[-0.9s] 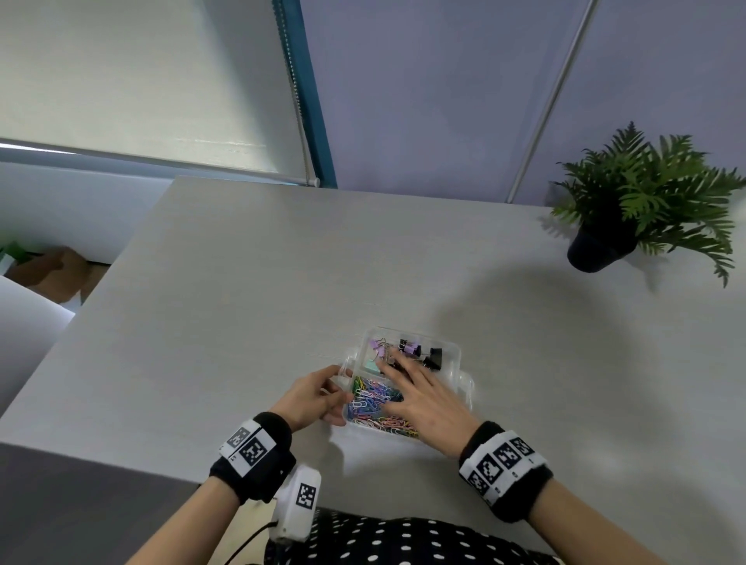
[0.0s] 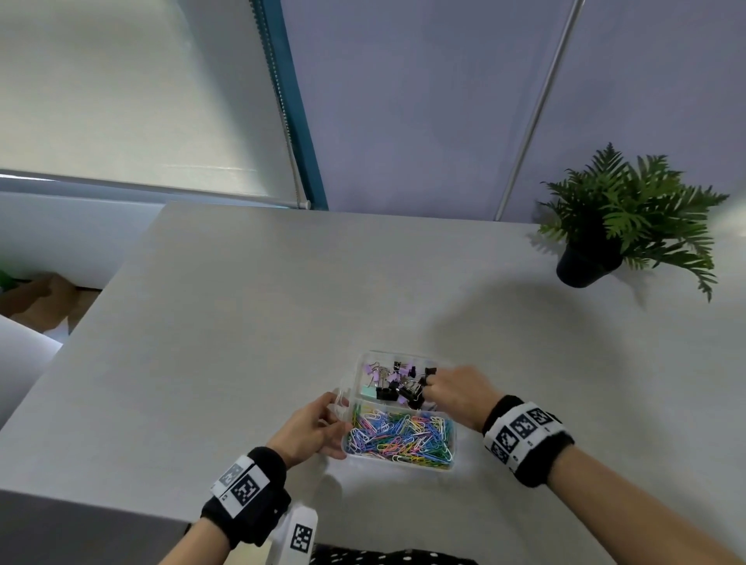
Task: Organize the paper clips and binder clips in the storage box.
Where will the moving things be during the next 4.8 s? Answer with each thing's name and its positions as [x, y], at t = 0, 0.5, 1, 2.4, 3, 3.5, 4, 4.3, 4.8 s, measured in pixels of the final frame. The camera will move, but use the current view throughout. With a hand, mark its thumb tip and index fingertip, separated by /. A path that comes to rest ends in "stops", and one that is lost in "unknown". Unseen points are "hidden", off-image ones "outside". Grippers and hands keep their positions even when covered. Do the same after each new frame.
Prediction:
clear plastic storage box: [403, 411] [404, 411] [404, 410] [405, 410] [406, 412] [406, 414] [411, 398] [415, 390] [422, 363]
bunch of black and purple binder clips: [402, 384] [401, 384] [400, 383] [403, 383] [403, 383] [402, 377] [424, 356] stops
left hand: [348, 425]/[350, 408] [351, 425]/[351, 410] [351, 427]/[353, 410] [354, 431]/[356, 412] [353, 432]/[354, 412] [352, 429]/[350, 409] [356, 405]/[353, 397] [361, 382]/[363, 379] [365, 355]/[371, 354]
right hand: [439, 410]/[447, 411] [429, 386]/[434, 386] [425, 382]/[428, 386] [437, 484]/[402, 438] [444, 487]/[415, 461] [437, 388]/[416, 381] [480, 380]/[459, 348] [465, 383]/[477, 394] [471, 354]/[475, 360]

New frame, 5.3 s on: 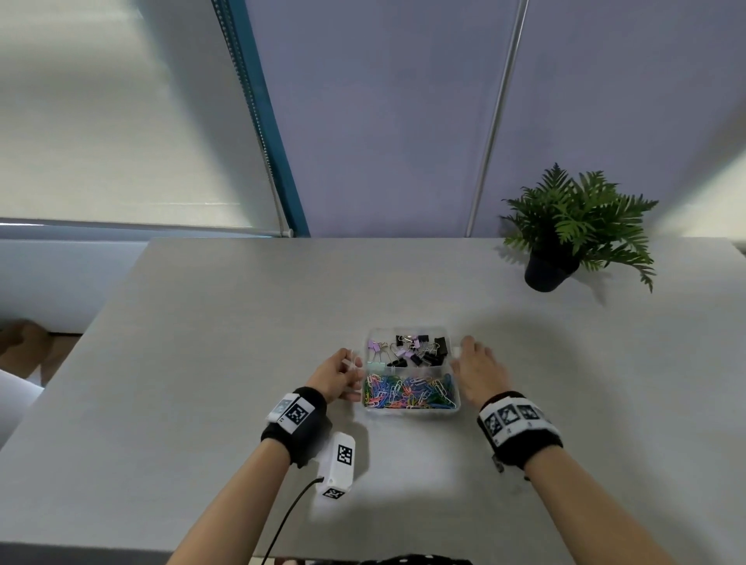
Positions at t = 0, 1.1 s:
right hand: [453, 357]/[461, 350] [454, 336]/[433, 325]

